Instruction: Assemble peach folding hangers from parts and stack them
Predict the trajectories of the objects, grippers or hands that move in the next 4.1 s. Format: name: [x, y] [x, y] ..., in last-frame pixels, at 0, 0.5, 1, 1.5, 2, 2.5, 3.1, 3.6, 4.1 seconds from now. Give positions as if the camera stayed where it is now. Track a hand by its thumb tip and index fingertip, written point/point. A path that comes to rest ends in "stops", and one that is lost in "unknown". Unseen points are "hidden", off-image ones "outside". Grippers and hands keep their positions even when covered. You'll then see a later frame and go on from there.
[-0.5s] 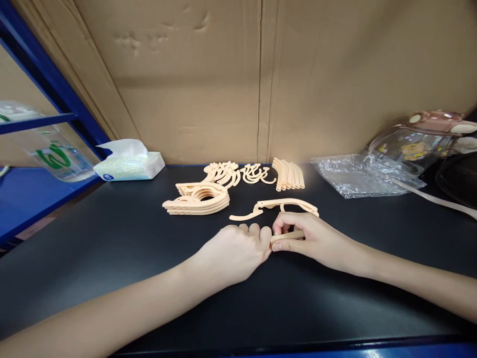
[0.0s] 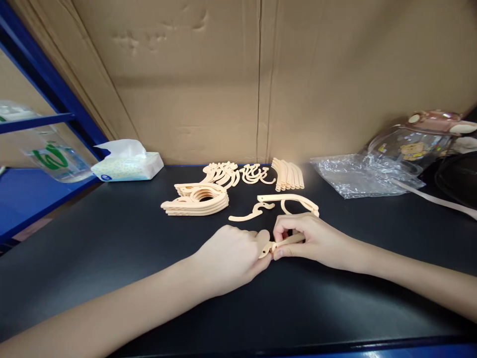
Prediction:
peach hanger end piece: [264, 252] [265, 262] [257, 241] [248, 233] [248, 224] [254, 232] [254, 238] stops
left hand: [265, 251]/[255, 255] [259, 258]/[250, 262] [277, 247]/[261, 262] [267, 240]/[258, 254] [262, 230]/[241, 239] [265, 234]/[250, 244] [260, 240]/[247, 241] [259, 241]/[247, 241] [261, 240]/[249, 237]
right hand: [272, 253]/[282, 249] [274, 270]/[284, 259] [275, 257]/[280, 252] [282, 246]/[281, 243] [283, 238]/[286, 235] [282, 237]/[285, 234] [280, 240]/[289, 239] stops

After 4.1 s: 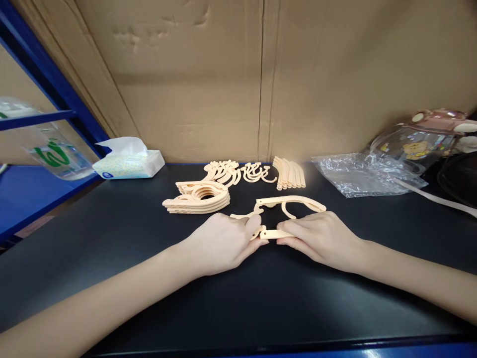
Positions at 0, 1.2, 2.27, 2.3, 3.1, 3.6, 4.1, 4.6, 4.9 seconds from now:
left hand: [263, 239]/[251, 236] [260, 235]/[247, 235] [264, 244]/[247, 241] [264, 244]/[247, 240] [266, 248]/[247, 245] [264, 247]/[248, 243] stops

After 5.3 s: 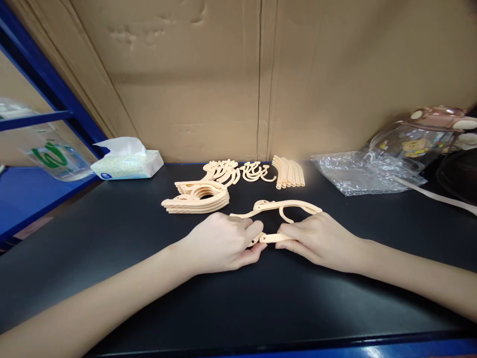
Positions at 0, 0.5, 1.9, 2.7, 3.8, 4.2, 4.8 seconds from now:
peach folding hanger body with hook: [298, 218] [298, 218] [290, 217] [289, 210] [280, 221] [277, 226] [253, 224]
peach hanger end piece: [247, 214] [247, 214] [247, 214] [264, 213] [262, 218] [261, 220] [250, 203]
left hand: [261, 242]/[245, 242] [259, 245]/[244, 246] [258, 253]/[250, 255] [238, 224]/[256, 233] [244, 233]/[263, 235] [249, 219]/[244, 222] [243, 221]/[246, 207]
right hand: [280, 242]/[289, 242] [280, 244]/[291, 245] [294, 205]/[290, 213] [296, 196]/[285, 193] [289, 220]/[274, 216] [286, 234]/[271, 222] [282, 244]/[261, 216]

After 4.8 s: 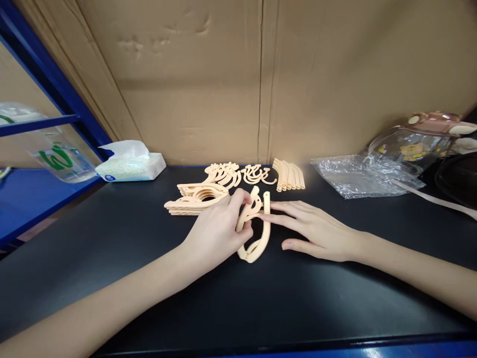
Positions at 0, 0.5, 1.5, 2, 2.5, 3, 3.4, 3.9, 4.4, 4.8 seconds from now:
peach folding hanger body with hook: [254, 226] [246, 223] [245, 222] [246, 222] [247, 222] [248, 217] [249, 216] [252, 218] [252, 220] [250, 223]
peach hanger end piece: [252, 205] [280, 210] [299, 215] [309, 219] [299, 213] [295, 219] [297, 222] [297, 225] [292, 229] [297, 237]
left hand: [245, 223]/[248, 209] [246, 213]/[250, 213] [245, 212]/[249, 217] [262, 226]/[267, 218] [268, 240]/[264, 242] [267, 229]/[263, 233] [270, 233]/[266, 238] [271, 234]/[268, 240] [271, 237]/[266, 243] [270, 242]/[266, 247]
right hand: [283, 245]/[263, 218] [294, 205]/[281, 193] [286, 237]/[275, 228] [291, 214]/[308, 212] [296, 216]/[299, 219] [294, 222]/[294, 232] [285, 230]/[298, 236] [289, 228]/[297, 233] [290, 232]/[299, 229] [288, 237]/[298, 236]

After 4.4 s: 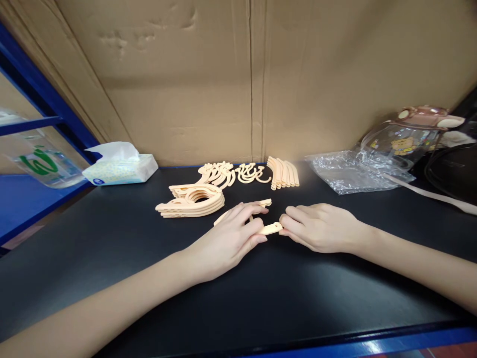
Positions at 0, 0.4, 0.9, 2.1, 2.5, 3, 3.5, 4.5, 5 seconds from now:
peach folding hanger body with hook: [244, 220] [243, 223] [242, 224] [244, 224] [248, 227] [248, 233] [248, 234] [251, 235] [269, 240]
peach hanger end piece: [285, 228] [290, 236] [290, 236] [293, 238] [293, 239] [279, 225] [277, 227] hidden hidden
left hand: [263, 237]/[259, 243] [262, 242]/[259, 247] [261, 243]/[258, 247] [263, 243]/[261, 246] [256, 235]/[262, 231] [254, 241]/[264, 215] [251, 234]/[259, 214] [252, 228]/[256, 221] [250, 234]/[270, 228]
right hand: [282, 231]/[292, 227] [281, 235]/[291, 234] [277, 240]/[292, 238] [280, 240]/[291, 241] [292, 244]/[290, 245] [292, 243]/[283, 247] [292, 241]/[286, 249] [292, 251]/[266, 253] [288, 222]/[277, 231]

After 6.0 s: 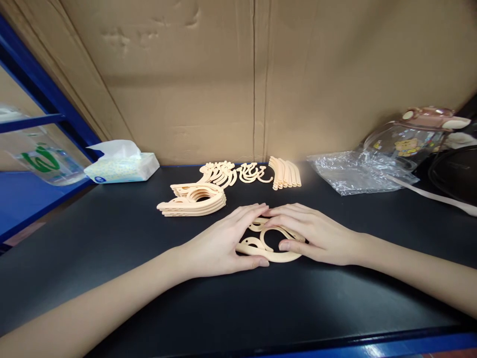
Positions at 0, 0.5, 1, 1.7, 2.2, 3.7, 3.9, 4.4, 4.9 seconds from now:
peach folding hanger body with hook: [274, 241] [270, 220] [267, 219] [266, 221] [258, 213] [199, 193] stops
left hand: [265, 264]/[272, 209] [263, 245]/[267, 201] [262, 247]/[266, 198] [262, 252]/[267, 201] [256, 233]/[261, 190] [197, 203]/[201, 175] [195, 207]/[201, 175] [194, 204]/[202, 178] [193, 202]/[203, 178]
right hand: [281, 246]/[266, 231] [282, 211]/[285, 219] [285, 213]/[282, 224] [283, 213]/[281, 225] [290, 200]/[277, 216] [283, 234]/[268, 212] stops

